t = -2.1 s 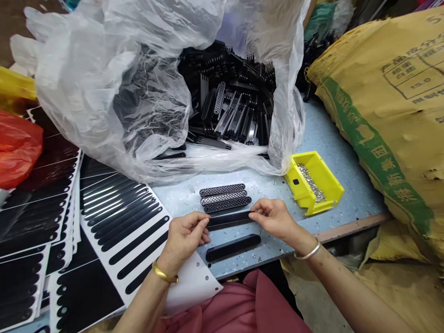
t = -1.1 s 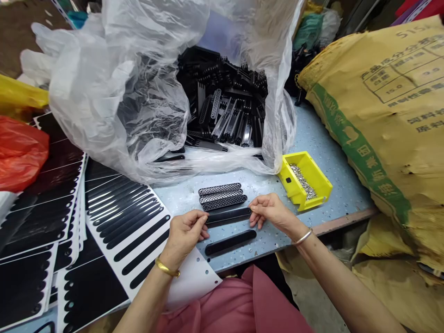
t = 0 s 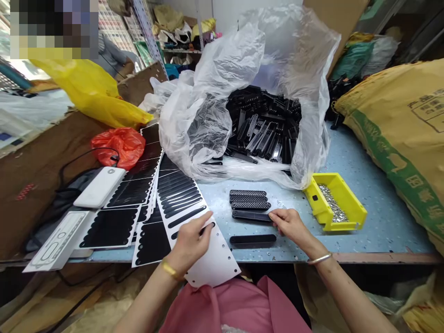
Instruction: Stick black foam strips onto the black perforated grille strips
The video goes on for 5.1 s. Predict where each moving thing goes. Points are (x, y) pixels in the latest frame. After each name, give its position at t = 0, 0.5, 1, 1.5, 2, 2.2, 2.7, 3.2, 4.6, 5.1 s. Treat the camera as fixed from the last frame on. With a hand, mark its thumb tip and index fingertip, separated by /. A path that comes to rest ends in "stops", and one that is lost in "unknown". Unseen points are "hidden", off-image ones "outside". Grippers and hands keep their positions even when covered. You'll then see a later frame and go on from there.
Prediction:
white backing sheet with black foam strips: (191, 220) (190, 223) (194, 231) (194, 228) stops
foam-covered black grille strip: (253, 240) (248, 238) (255, 223) stops
black foam strip: (194, 230) (194, 230) (194, 230) (196, 240) (235, 230) (306, 233) (279, 204) (250, 215) (249, 203) (249, 202)
left hand: (212, 227)/(216, 217) (187, 268)/(192, 273) (181, 267)/(191, 261) (179, 256)/(180, 259) (181, 249)/(180, 250) (180, 247)/(178, 246) (224, 214)/(224, 216) (228, 209)/(230, 211) (233, 206)/(235, 203) (234, 206)/(235, 202)
right hand: (268, 214)/(269, 223) (254, 236)/(255, 239) (224, 252)/(221, 253) (178, 261)/(188, 252) (244, 233)/(240, 233) (327, 236)/(325, 231) (300, 209)/(303, 196) (272, 207)/(273, 205) (264, 200)/(266, 200) (267, 200)/(269, 199)

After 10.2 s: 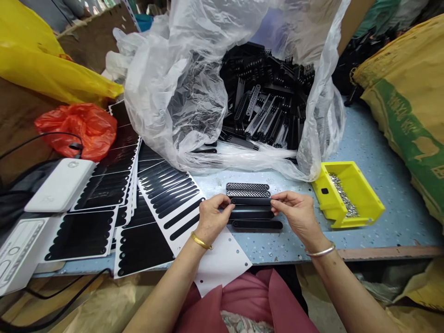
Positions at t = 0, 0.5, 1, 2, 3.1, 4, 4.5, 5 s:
right hand: (269, 201)/(272, 199) (269, 200)/(272, 197) (269, 201)/(272, 200) (271, 201)/(271, 199) (277, 205)/(272, 206) (276, 200)/(276, 203) (274, 200)/(277, 199) (273, 200)/(275, 183)

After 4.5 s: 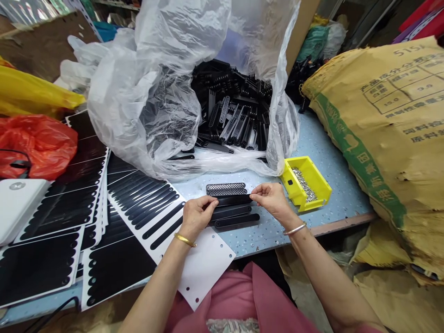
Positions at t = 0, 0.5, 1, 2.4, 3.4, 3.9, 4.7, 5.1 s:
right hand: (250, 195)/(252, 195) (249, 196)/(250, 181) (249, 197)/(248, 184) (251, 198)/(250, 187) (251, 198)/(249, 189) (251, 197)/(250, 189) (250, 197)/(254, 200) (257, 188)/(256, 193)

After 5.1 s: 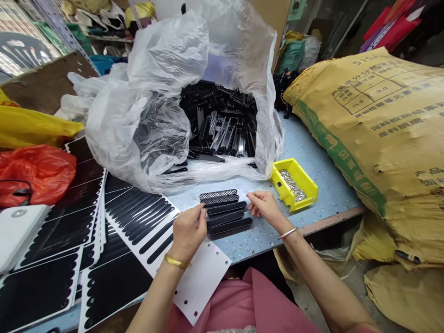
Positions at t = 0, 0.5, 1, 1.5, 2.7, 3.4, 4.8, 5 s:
thin black pick tool: hidden hidden hidden hidden hidden (266, 212) (246, 200) (246, 205)
left hand: (206, 210)/(209, 204) (226, 220)/(234, 208) (208, 215)/(210, 211) (206, 215)/(208, 208) (206, 215)/(210, 209) (200, 230)/(205, 212) (211, 223)/(212, 210) (211, 223)/(212, 209)
right hand: (247, 192)/(248, 198) (241, 201)/(242, 208) (241, 198)/(247, 211) (245, 201)/(241, 204) (243, 198)/(243, 203) (271, 213)/(271, 219) (250, 203)/(244, 201) (250, 206)/(243, 208)

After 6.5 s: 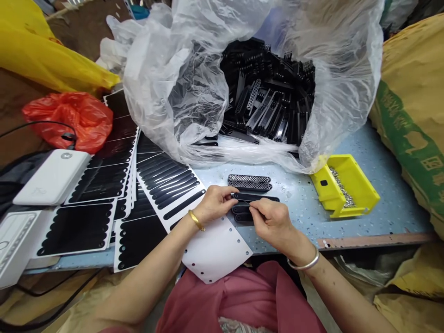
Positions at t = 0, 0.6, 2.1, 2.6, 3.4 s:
thin black pick tool: (245, 205) (239, 204) (237, 198) hidden hidden
right hand: (254, 206)/(248, 211) (247, 205)/(243, 209) (243, 200)/(238, 205) (238, 195)/(234, 202) (245, 197)/(240, 203)

